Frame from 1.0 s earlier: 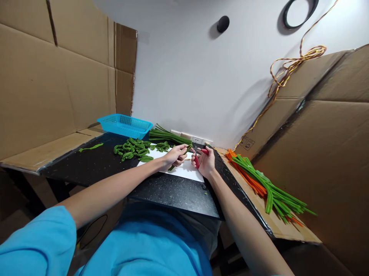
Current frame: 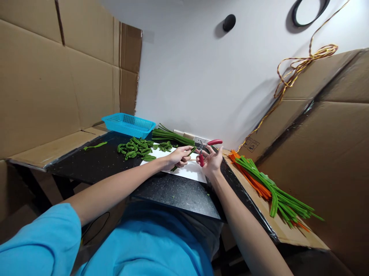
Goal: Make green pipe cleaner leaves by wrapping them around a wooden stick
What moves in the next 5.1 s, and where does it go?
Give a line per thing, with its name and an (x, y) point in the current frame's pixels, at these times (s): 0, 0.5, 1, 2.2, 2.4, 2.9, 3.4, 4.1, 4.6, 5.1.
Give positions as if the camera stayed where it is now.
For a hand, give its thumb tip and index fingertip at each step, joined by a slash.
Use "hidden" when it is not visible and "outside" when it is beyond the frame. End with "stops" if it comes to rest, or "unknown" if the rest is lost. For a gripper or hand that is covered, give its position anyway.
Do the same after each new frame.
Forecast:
red-handled pliers: (204, 150) (207, 150) (204, 151) (197, 154) (197, 153) (202, 152) stops
dark green pipe cleaner: (184, 157) (185, 157) (185, 157) (182, 155) (181, 154) (181, 155) (184, 156) (184, 156) (185, 156) (188, 149)
left hand: (195, 151)/(197, 153) (192, 150)/(194, 154) (194, 150)/(191, 154) (189, 146)/(188, 148) (188, 144)/(191, 145) (188, 145)/(191, 146) (192, 146)/(192, 151) (193, 148)/(193, 152) (192, 146)/(196, 151) (196, 147)/(195, 145)
right hand: (221, 144)/(204, 145) (225, 145)/(204, 147) (218, 145)/(202, 149) (207, 145)/(198, 151) (206, 144)/(198, 149) (208, 144)/(204, 147) (207, 143)/(201, 146) stops

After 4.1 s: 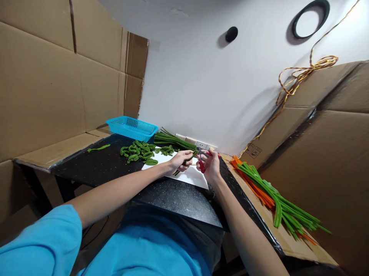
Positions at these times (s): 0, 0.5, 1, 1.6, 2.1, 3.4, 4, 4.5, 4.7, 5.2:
red-handled pliers: (204, 157) (204, 157) (202, 157) (204, 156) (203, 158) (203, 156) (202, 160) (201, 161) (200, 163) (196, 165)
dark green pipe cleaner: (186, 161) (187, 161) (190, 154) (192, 153) (193, 154) (186, 157) (189, 152) (188, 153) (189, 156) (184, 157)
left hand: (195, 153)/(195, 158) (194, 151)/(198, 156) (198, 153)/(197, 151) (201, 152)/(201, 156) (203, 151)/(199, 156) (199, 145)/(196, 152) (200, 150)/(193, 155) (199, 154)/(193, 160) (200, 158)/(194, 163) (191, 159)/(189, 162)
right hand: (209, 149)/(203, 151) (210, 149)/(204, 150) (209, 149)/(201, 150) (212, 147)/(202, 148) (211, 147)/(203, 149) (211, 150)/(209, 153) (197, 163)/(200, 162) (191, 166)/(193, 165) (190, 167)/(195, 170) (190, 168)/(199, 171)

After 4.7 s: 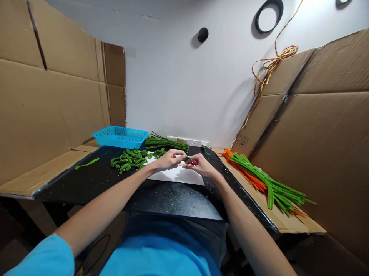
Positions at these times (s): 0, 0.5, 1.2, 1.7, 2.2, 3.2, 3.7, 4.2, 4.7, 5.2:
left hand: (190, 157)/(186, 162) (182, 159)/(181, 162) (181, 158)/(180, 163) (179, 159)/(175, 164) (178, 159)/(175, 163) (179, 158)/(176, 162) (178, 159)/(174, 163) (178, 160)/(174, 165) (182, 159)/(175, 165) (183, 157)/(178, 162)

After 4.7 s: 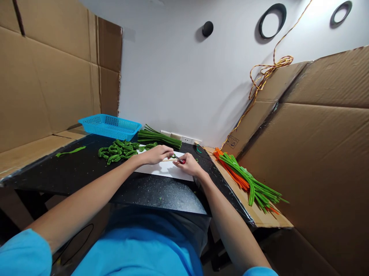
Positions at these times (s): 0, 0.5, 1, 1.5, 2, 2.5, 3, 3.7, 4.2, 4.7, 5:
dark green pipe cleaner: (170, 156) (170, 155) (168, 150) (167, 155) (166, 155) (167, 149) (167, 148) (167, 146) (162, 144) (159, 145) (153, 147)
left hand: (174, 154)/(167, 159) (175, 152)/(169, 157) (178, 149)/(172, 155) (179, 153)/(175, 160) (178, 151)/(172, 157) (175, 149)/(173, 152) (175, 149)/(172, 151) (171, 148)/(168, 152) (167, 142)/(162, 149) (165, 142)/(160, 145) (162, 140)/(154, 143)
right hand: (174, 162)/(185, 165) (174, 162)/(183, 165) (173, 163)/(179, 168) (173, 166)/(179, 166) (173, 164)/(178, 164) (177, 168)/(177, 166) (178, 163)/(176, 163) (182, 160)/(182, 162) (186, 162)/(184, 163) (172, 166)/(176, 163) (171, 165)/(177, 164)

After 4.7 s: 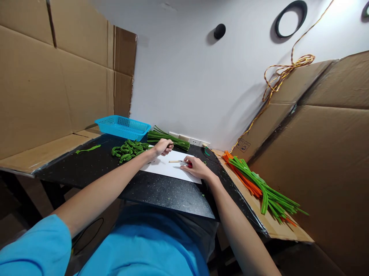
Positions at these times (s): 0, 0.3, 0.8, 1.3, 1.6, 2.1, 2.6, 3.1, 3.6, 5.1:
red-handled pliers: (187, 164) (185, 164) (188, 159) (188, 160) (190, 161) (197, 156) (193, 150) (186, 160) (186, 164) (187, 167)
dark green pipe cleaner: (168, 146) (162, 148) (163, 146) (162, 146) (162, 146) (162, 146) (162, 146) (161, 147) (162, 147) (178, 155)
left hand: (174, 143)/(169, 147) (171, 142)/(164, 144) (167, 138)/(160, 141) (167, 138)/(161, 141) (167, 139)/(161, 141) (167, 138)/(161, 141) (167, 139)/(162, 141) (167, 139)/(162, 141) (167, 139)/(163, 141) (178, 155)/(175, 161)
right hand: (181, 167)/(184, 164) (180, 166)/(185, 165) (184, 160)/(188, 162) (185, 163)/(188, 164) (189, 161)/(188, 163) (195, 155)/(195, 157) (196, 147)/(196, 145) (187, 155)/(187, 153) (186, 161)/(186, 164) (185, 159)/(184, 160)

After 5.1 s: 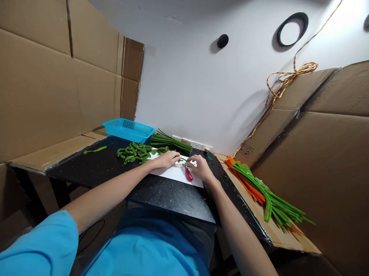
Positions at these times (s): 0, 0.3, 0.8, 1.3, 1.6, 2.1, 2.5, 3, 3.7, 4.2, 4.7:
dark green pipe cleaner: (181, 159) (184, 157) (186, 158) (185, 158) (185, 157) (185, 157) (185, 159) (185, 162) (188, 158) (187, 161) (190, 154)
left hand: (180, 158)/(178, 164) (183, 158)/(179, 164) (188, 156)/(183, 162) (186, 156)/(182, 162) (184, 156)/(182, 162) (185, 158)/(181, 163) (183, 157)/(175, 160) (186, 160)/(176, 162) (187, 158)/(185, 160) (183, 161)/(180, 163) (183, 157)/(181, 162)
right hand: (188, 162)/(186, 164) (192, 160)/(190, 161) (195, 158)/(194, 160) (193, 160)/(193, 163) (193, 158)/(193, 161) (194, 159)/(192, 162) (192, 161)/(192, 165) (193, 164)/(196, 171) (196, 158)/(198, 165) (195, 162)/(197, 167) (200, 153)/(202, 157)

